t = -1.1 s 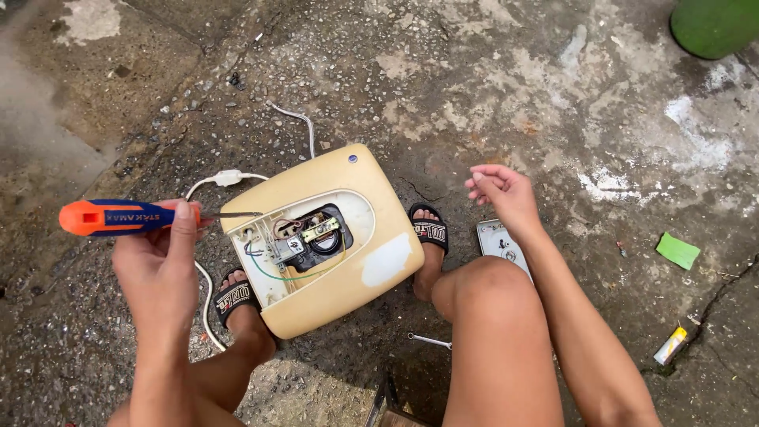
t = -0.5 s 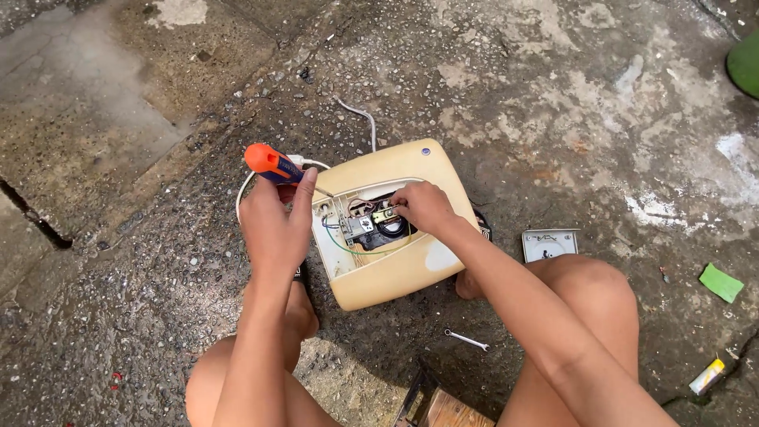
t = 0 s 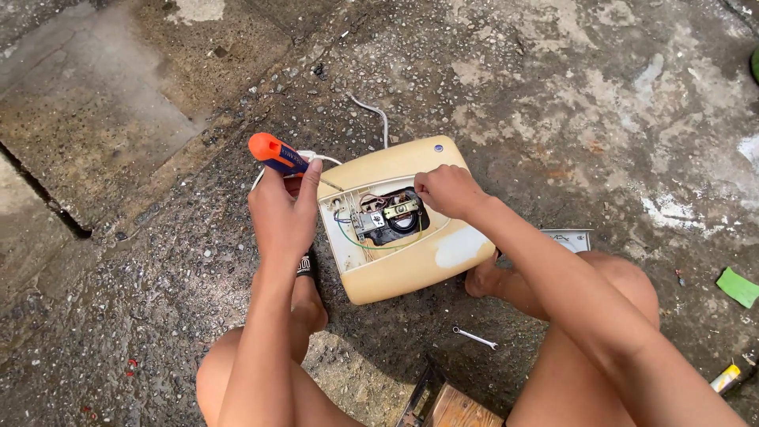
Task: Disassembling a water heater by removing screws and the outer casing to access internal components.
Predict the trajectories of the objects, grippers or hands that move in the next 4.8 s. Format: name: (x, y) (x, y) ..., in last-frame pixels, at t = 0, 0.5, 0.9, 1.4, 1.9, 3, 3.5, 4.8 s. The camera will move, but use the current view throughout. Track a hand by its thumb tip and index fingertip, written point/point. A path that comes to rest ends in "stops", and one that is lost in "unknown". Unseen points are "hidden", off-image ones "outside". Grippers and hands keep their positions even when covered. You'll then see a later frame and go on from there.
orange and blue screwdriver: (288, 160) (301, 166) (295, 171) (306, 161) (327, 176) (311, 168) (326, 159) (319, 154)
left hand: (314, 163)/(303, 167) (328, 174)/(317, 172) (319, 182)/(306, 180) (332, 171)/(319, 171) (348, 183)/(333, 185) (329, 176)/(314, 177) (341, 167)/(328, 173) (334, 160)/(320, 165)
right hand: (424, 194)/(425, 195) (581, 272)/(579, 267) (555, 293)/(550, 288) (554, 286)/(548, 278) (470, 173)/(461, 162) (386, 173)/(391, 170) (401, 199)/(398, 199) (397, 196)/(402, 193)

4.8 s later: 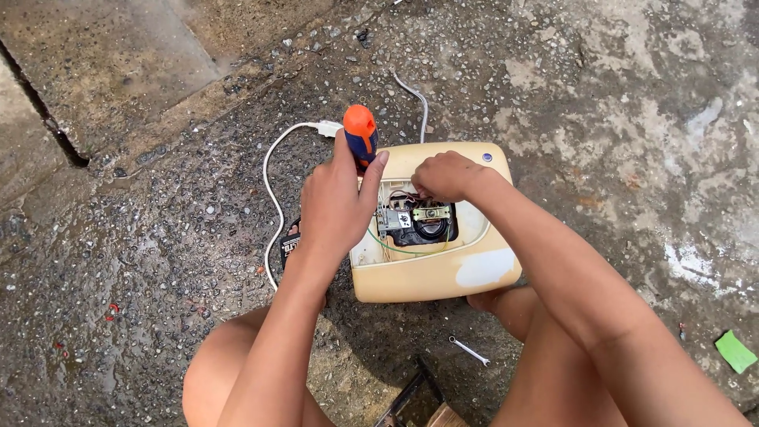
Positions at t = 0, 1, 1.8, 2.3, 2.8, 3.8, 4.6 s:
orange and blue screwdriver: (363, 141) (358, 141) (366, 159) (335, 174) (369, 159) (334, 148) (496, 241)
grey thermostat module with wires: (395, 219) (398, 210) (708, 255) (566, 320) (572, 309) hidden hidden
left hand: (380, 153)/(361, 153) (378, 156)/(359, 153) (386, 178)/(366, 168) (348, 183)/(339, 177) (390, 178)/(377, 169) (358, 162)/(340, 166) (345, 215)/(342, 205)
right hand: (423, 194)/(429, 193) (404, 216)/(410, 185) (705, 262)/(716, 243) (549, 323)/(574, 318) (598, 291)/(617, 279) (461, 189)/(455, 178) (483, 215)/(487, 214)

